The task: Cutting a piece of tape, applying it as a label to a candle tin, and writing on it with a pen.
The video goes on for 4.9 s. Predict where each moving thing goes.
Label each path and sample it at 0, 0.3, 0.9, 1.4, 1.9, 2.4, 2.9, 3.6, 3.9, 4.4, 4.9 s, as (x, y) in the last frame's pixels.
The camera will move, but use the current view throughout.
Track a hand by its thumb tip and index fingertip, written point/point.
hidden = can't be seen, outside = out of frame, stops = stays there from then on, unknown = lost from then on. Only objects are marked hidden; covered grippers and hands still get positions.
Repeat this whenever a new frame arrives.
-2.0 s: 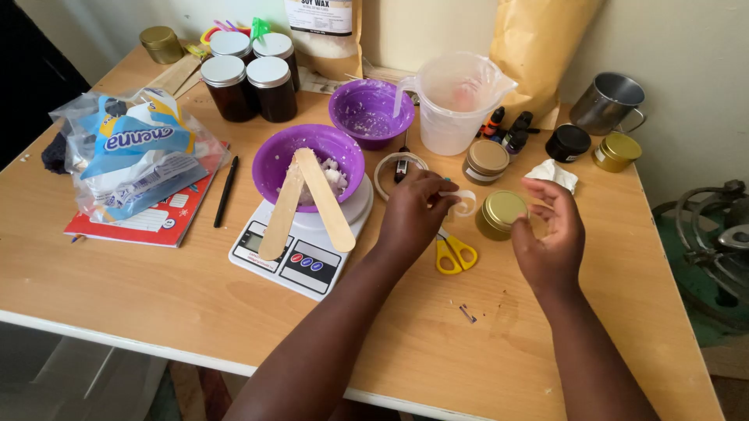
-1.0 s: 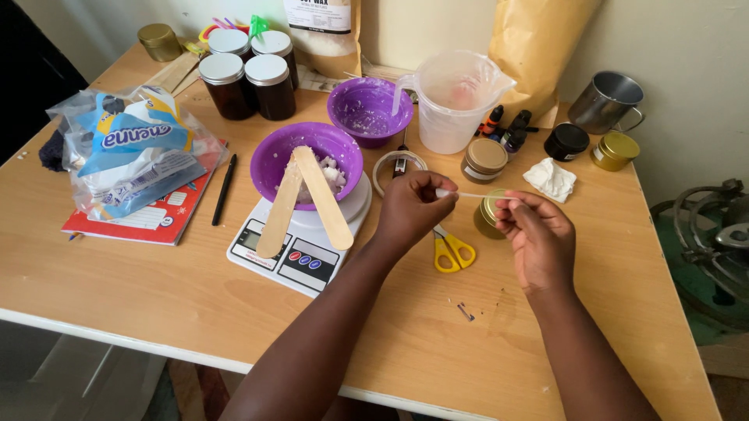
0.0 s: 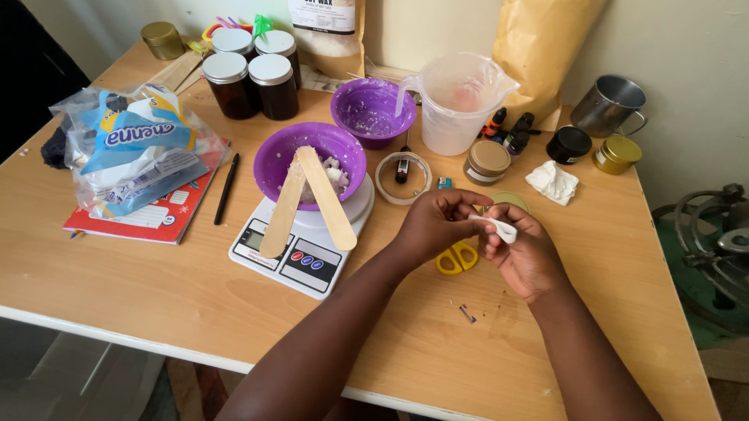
strip of white tape: (500, 228) (492, 218) (497, 205) (491, 214) (515, 199) (491, 223) (488, 225) (482, 227) (497, 227) (486, 205) (499, 221)
left hand: (491, 230)/(490, 203) (486, 219)/(479, 195) (476, 207)/(470, 198) (489, 222)/(482, 204) (472, 202)/(466, 192) (485, 216)/(482, 202) (488, 219)/(486, 204) (482, 214)/(480, 203) (485, 217)/(483, 204) (471, 206)/(467, 197) (480, 214)/(477, 207)
right hand: (496, 214)/(492, 214) (490, 217)/(485, 208) (530, 200)/(532, 195) (492, 216)/(505, 200) (545, 198)/(551, 195) (512, 205)/(508, 203) (499, 212)/(499, 207) (499, 209)/(490, 204) (485, 218)/(489, 206) (501, 211)/(503, 208) (515, 202)/(503, 179)

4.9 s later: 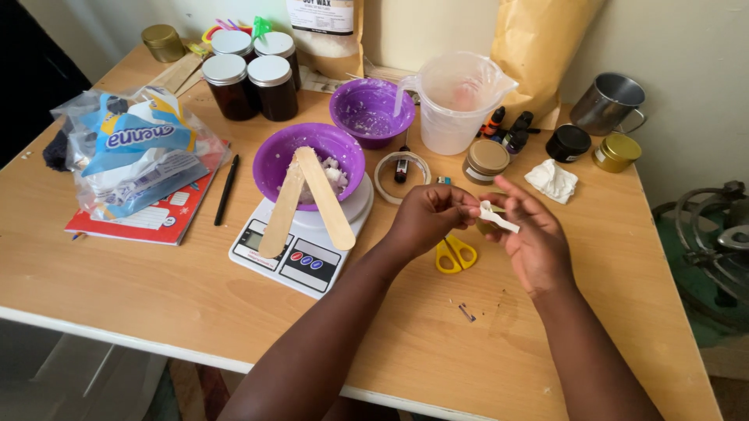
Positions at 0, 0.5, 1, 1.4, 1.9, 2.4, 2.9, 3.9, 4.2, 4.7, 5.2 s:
strip of white tape: (497, 219) (498, 219) (511, 200) (493, 211) (473, 219) (482, 202) (488, 206) (484, 227) (473, 210) (463, 207) (487, 204)
left hand: (478, 212)/(475, 205) (476, 210)/(474, 205) (470, 203)/(470, 206) (467, 197)/(466, 195) (478, 209)/(473, 199) (482, 210)/(475, 197) (478, 212)/(472, 196) (481, 220)/(485, 209) (469, 198)/(473, 195) (428, 169)/(428, 172) (473, 207)/(476, 199)
right hand: (512, 200)/(500, 178) (492, 206)/(490, 198) (565, 193)/(564, 185) (517, 199)/(516, 192) (484, 216)/(483, 197) (493, 209)/(495, 205) (496, 210)/(498, 196) (488, 217)/(490, 205) (494, 215)/(498, 206) (494, 247)/(502, 239) (497, 221)/(500, 210)

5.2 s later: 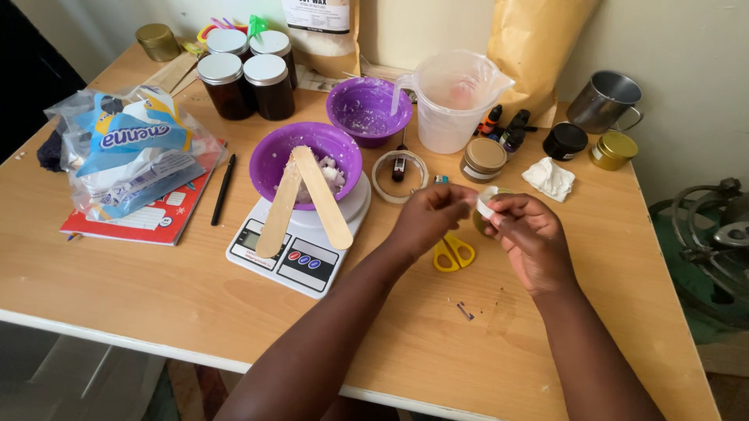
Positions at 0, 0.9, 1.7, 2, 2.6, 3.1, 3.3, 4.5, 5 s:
strip of white tape: (485, 202) (478, 218) (496, 194) (496, 203) (481, 213) (479, 206) (483, 203) (488, 204) (490, 204)
left hand: (471, 205)/(473, 197) (482, 214)/(471, 201) (483, 221)/(481, 212) (491, 241)/(482, 232) (481, 218)/(469, 219) (471, 198)/(459, 196) (484, 210)/(475, 199) (480, 200)/(470, 196) (478, 196)/(477, 196)
right hand: (495, 219)/(497, 208) (488, 211)/(483, 196) (500, 205)/(499, 189) (512, 195)/(507, 190) (497, 204)/(483, 197) (490, 214)/(488, 204) (489, 208)/(481, 206) (488, 208)/(488, 189) (489, 203)/(489, 188)

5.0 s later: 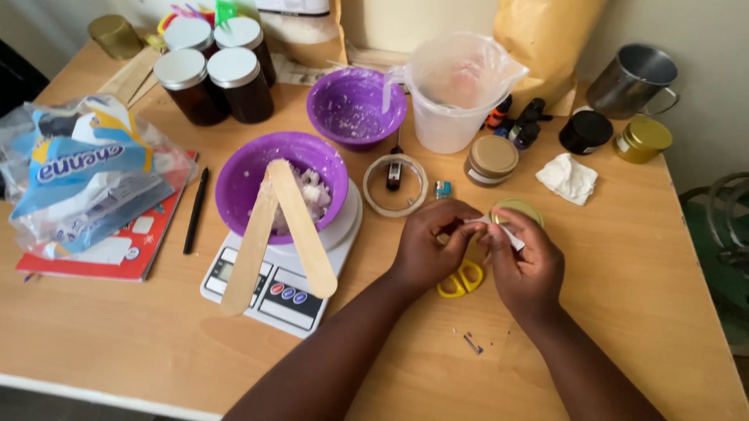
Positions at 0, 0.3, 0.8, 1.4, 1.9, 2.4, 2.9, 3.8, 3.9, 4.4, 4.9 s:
strip of white tape: (499, 229) (487, 220) (488, 225) (482, 230) (489, 224) (491, 207) (480, 218) (490, 218) (494, 217) (481, 218) (491, 224)
left hand: (485, 220)/(483, 220) (475, 211)/(471, 208) (452, 193)/(451, 193) (466, 198)/(468, 220) (469, 206)/(467, 214) (438, 186)/(440, 197) (460, 197)/(458, 204) (489, 220)/(488, 211) (481, 216)/(477, 207) (455, 195)/(459, 196) (482, 216)/(484, 210)
right hand: (498, 226)/(497, 208) (493, 229)/(494, 211) (504, 234)/(501, 234) (482, 240)/(485, 233) (497, 228)/(496, 220) (525, 216)/(523, 208) (507, 225)/(505, 213) (504, 222)/(500, 210) (515, 221)/(512, 211) (504, 228)/(514, 221) (500, 224)/(500, 216)

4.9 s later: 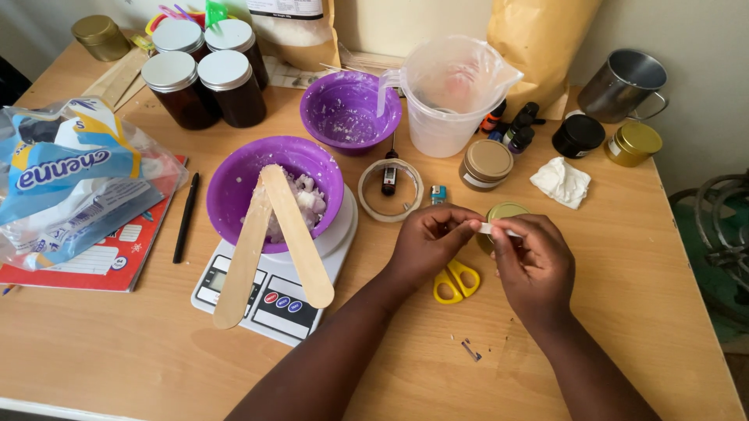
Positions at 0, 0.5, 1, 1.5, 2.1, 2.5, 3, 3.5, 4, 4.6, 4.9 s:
strip of white tape: (488, 229) (485, 231) (488, 236) (510, 217) (480, 215) (476, 231) (504, 253) (490, 228) stops
left hand: (479, 221)/(481, 215) (479, 229)/(480, 219) (485, 234)/(481, 223) (470, 215)/(462, 212) (470, 214)/(465, 193) (478, 225)/(476, 207) (497, 263)/(501, 251) (490, 239)/(486, 216) (488, 231)/(481, 211) (471, 219)/(475, 208) (467, 227)/(479, 210)
right hand: (498, 230)/(497, 221) (491, 237)/(493, 218) (488, 239)/(482, 221) (546, 220)/(537, 212) (476, 241)/(480, 229) (468, 251)/(470, 245) (510, 220)/(506, 209) (495, 234)/(485, 214) (477, 244)/(480, 234) (490, 240)/(490, 237) (484, 242)/(486, 245)

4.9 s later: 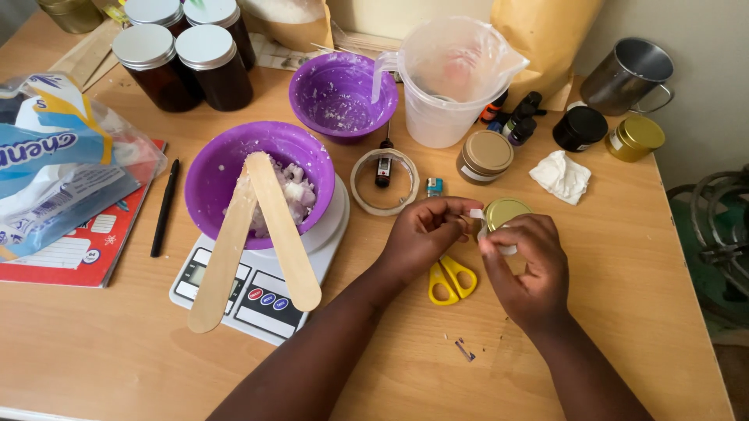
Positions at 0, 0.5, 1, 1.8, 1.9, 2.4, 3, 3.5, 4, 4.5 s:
left hand: (465, 225)/(478, 206) (467, 223)/(478, 203) (477, 227)/(482, 210) (469, 217)/(474, 198) (477, 227)/(483, 207) (495, 241)/(496, 217) (482, 231)/(485, 221) (478, 229)/(480, 222) (480, 228)/(481, 226) (473, 220)/(477, 209)
right hand: (483, 243)/(486, 246) (479, 248)/(477, 246) (475, 246)/(473, 244) (502, 223)/(507, 214) (486, 228)/(493, 221) (491, 229)/(499, 214) (495, 227)/(491, 219) (478, 234)/(482, 224) (509, 228)/(494, 224) (518, 222)/(511, 217)

